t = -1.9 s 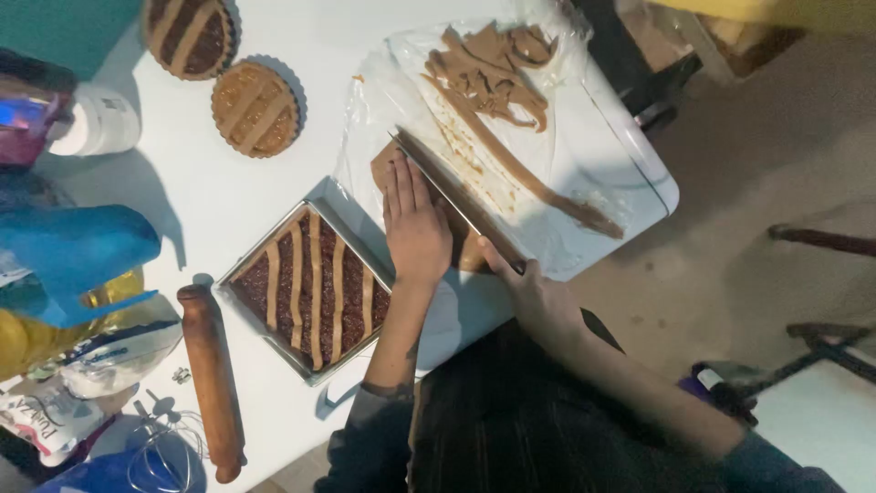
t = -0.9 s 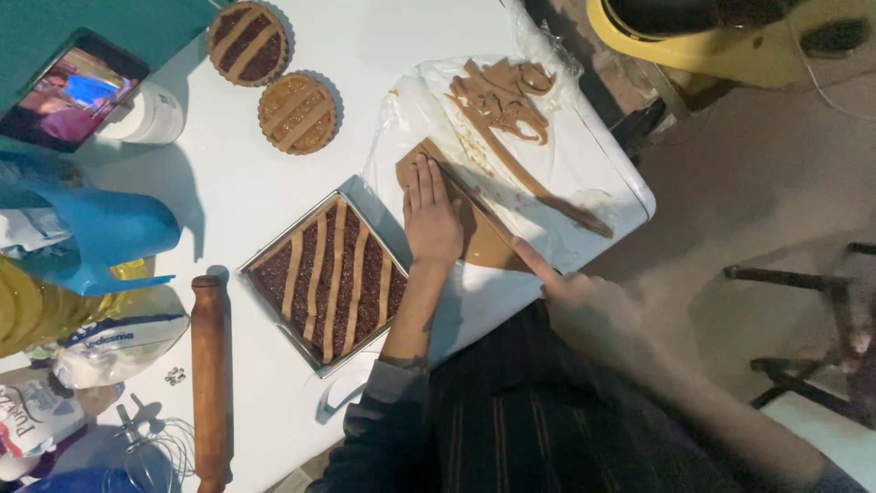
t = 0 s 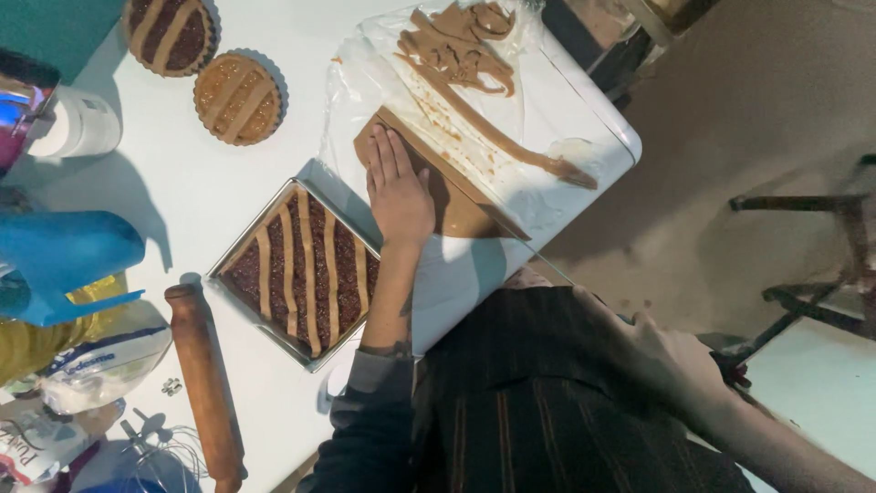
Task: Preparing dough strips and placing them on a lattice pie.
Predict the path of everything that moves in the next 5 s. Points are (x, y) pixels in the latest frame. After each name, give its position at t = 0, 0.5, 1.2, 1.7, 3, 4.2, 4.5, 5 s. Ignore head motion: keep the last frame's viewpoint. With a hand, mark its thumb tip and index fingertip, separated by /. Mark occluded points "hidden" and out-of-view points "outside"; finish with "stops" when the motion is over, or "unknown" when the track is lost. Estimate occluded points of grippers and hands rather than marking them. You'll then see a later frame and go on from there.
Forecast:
large kitchen knife with black handle: (568, 279) (595, 296) (613, 228) (428, 85) hidden (135, 124) stops
left hand: (426, 170)/(387, 131) (425, 170)/(388, 129) (425, 163)/(382, 119) (411, 147)/(382, 112) (374, 138)/(347, 82) (381, 132)/(371, 86) (387, 131)/(372, 86) (373, 139)/(359, 85)
right hand: (612, 343)/(590, 286) (640, 377)/(616, 316) (649, 300)/(641, 252) (534, 133)/(512, 104) (386, 117)/(378, 107) (404, 132)/(400, 121) (437, 150)/(421, 146) (434, 113)/(423, 102)

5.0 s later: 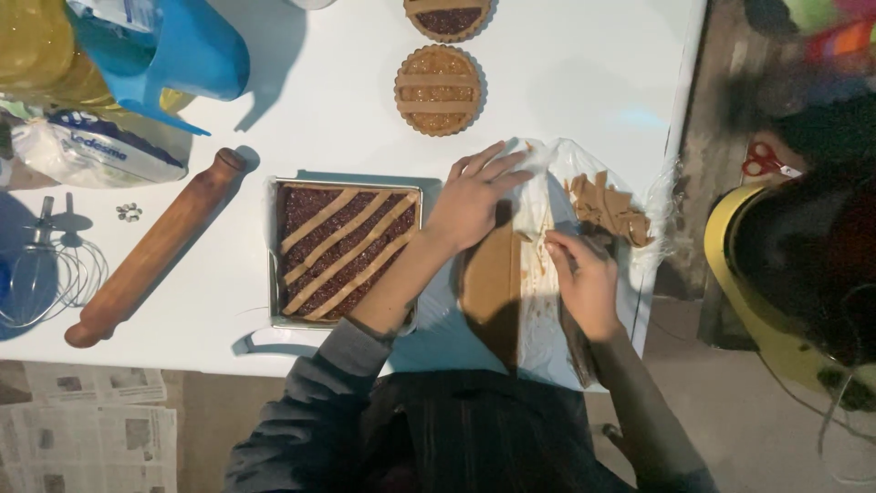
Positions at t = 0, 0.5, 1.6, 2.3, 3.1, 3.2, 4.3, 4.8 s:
left hand: (489, 205)/(528, 171) (500, 213)/(525, 197) (490, 217)/(530, 192) (489, 226)/(536, 186) (508, 281)/(511, 264) (508, 283)/(512, 263) (520, 287)/(515, 270) (514, 277)/(510, 262)
right hand: (551, 248)/(552, 233) (517, 243)/(518, 230) (506, 260)/(514, 234) (522, 284)/(515, 263) (526, 296)/(520, 258) (522, 293)/(516, 263) (512, 289)/(520, 281) (506, 280)/(517, 268)

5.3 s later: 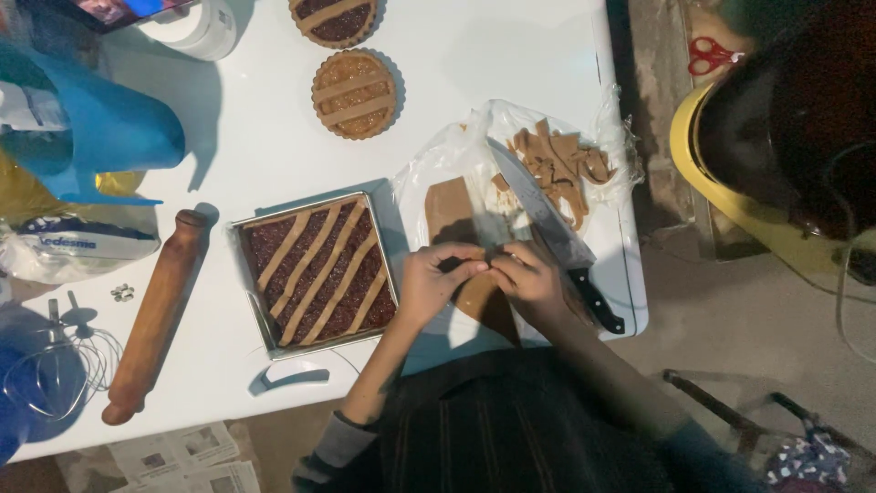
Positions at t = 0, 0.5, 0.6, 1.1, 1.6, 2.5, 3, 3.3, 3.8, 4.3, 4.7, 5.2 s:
long strip of brown dough: (498, 285) (502, 290) (501, 291) (504, 291) (505, 294) (499, 286) (503, 291) (500, 293) (501, 301) (502, 305) (506, 316) (501, 314)
left hand: (482, 265)/(477, 253) (482, 279)/(479, 265) (481, 279)/(479, 265) (484, 275)/(481, 264) (489, 283)/(486, 269) (490, 273)/(486, 264) (489, 280)/(485, 268) (492, 283)/(487, 272) (494, 295)/(491, 282) (496, 303)/(495, 288) (498, 314)/(497, 296) (463, 289)/(462, 262)
right hand: (490, 271)/(493, 260) (493, 277)/(497, 258) (496, 275)/(499, 261) (493, 283)/(504, 270) (500, 292)/(508, 276) (497, 299)/(505, 283) (502, 307)/(509, 283) (498, 306)/(512, 292) (504, 318)/(513, 306) (505, 326)/(510, 295) (517, 345)/(526, 332) (546, 387)/(544, 356)

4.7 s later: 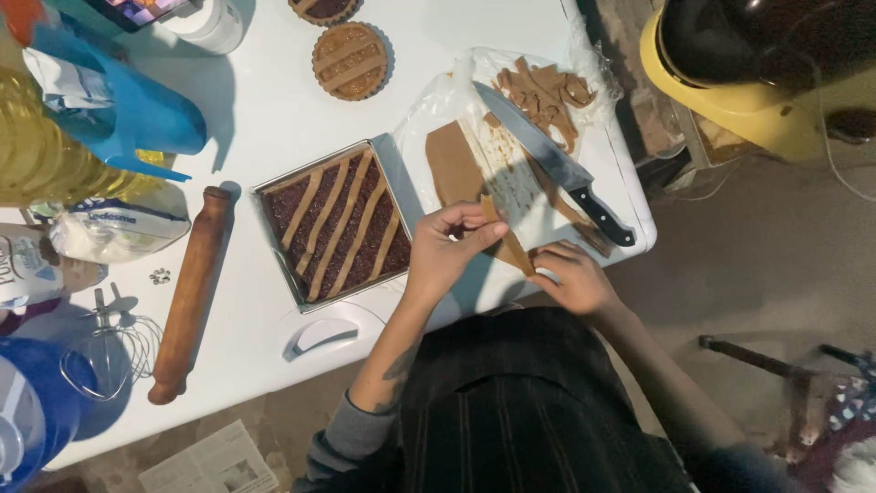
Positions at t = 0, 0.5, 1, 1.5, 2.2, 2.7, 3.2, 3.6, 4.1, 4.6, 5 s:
long strip of brown dough: (513, 244) (505, 233) (475, 244) (421, 267) (337, 289) (352, 232) (353, 221) stops
left hand: (501, 229)/(498, 215) (463, 204)/(460, 183) (394, 213)/(392, 205) (329, 253)/(330, 247) (248, 279)/(256, 276) (288, 199)/(291, 199) (288, 193)/(282, 190) stops
right hand: (531, 280)/(537, 266) (563, 304)/(556, 278) (557, 284)/(541, 277) (503, 290)/(492, 282) (401, 309)/(399, 304) (407, 265)/(406, 258) (402, 245)/(405, 243) (405, 248)/(409, 244) (406, 254)/(410, 250) (404, 256)/(409, 249) (398, 257)/(398, 251)

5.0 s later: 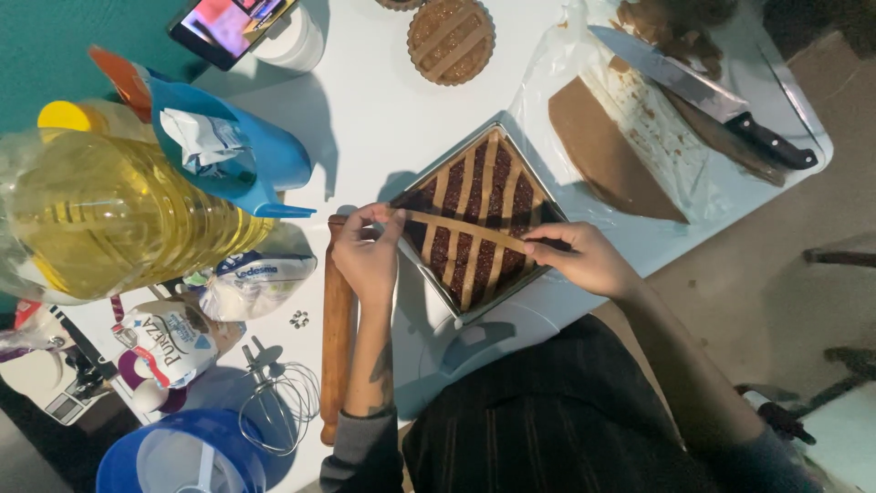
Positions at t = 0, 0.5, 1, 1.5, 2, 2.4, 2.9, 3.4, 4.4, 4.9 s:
left hand: (399, 214)/(386, 209) (397, 214)/(382, 209) (400, 217)/(383, 208) (403, 218)/(375, 206) (401, 218)/(378, 207) (401, 219)/(378, 208) (403, 218)/(379, 205) (403, 217)/(379, 204) (525, 263)/(546, 241) (552, 276)/(547, 250)
right hand: (529, 250)/(522, 243) (527, 252)/(523, 242) (523, 251)/(525, 239) (526, 259)/(535, 239) (527, 258)/(534, 248) (534, 263)/(544, 251) (555, 256)/(561, 242) (555, 252)/(558, 237) (574, 254)/(570, 236) (573, 249)/(584, 232)

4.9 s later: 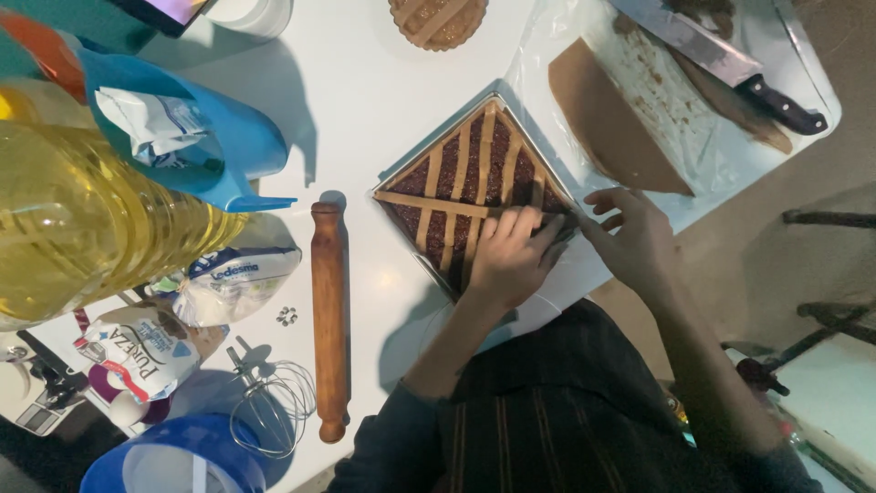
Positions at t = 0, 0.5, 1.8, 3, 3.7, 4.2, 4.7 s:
long strip of brown dough: (469, 210) (472, 198) (450, 201) (452, 207) (464, 200) (466, 198) (473, 197)
left hand: (565, 251)/(558, 224) (567, 243)/(555, 209) (567, 233)/(531, 223) (431, 244)/(403, 231) (363, 202)/(348, 187) (365, 200)/(348, 182) (383, 196)/(353, 169)
right hand: (582, 221)/(591, 204) (579, 198)/(583, 178) (575, 217)/(558, 203) (428, 184)/(402, 168) (386, 197)/(371, 184) (387, 193)/(368, 179) (404, 174)/(370, 155)

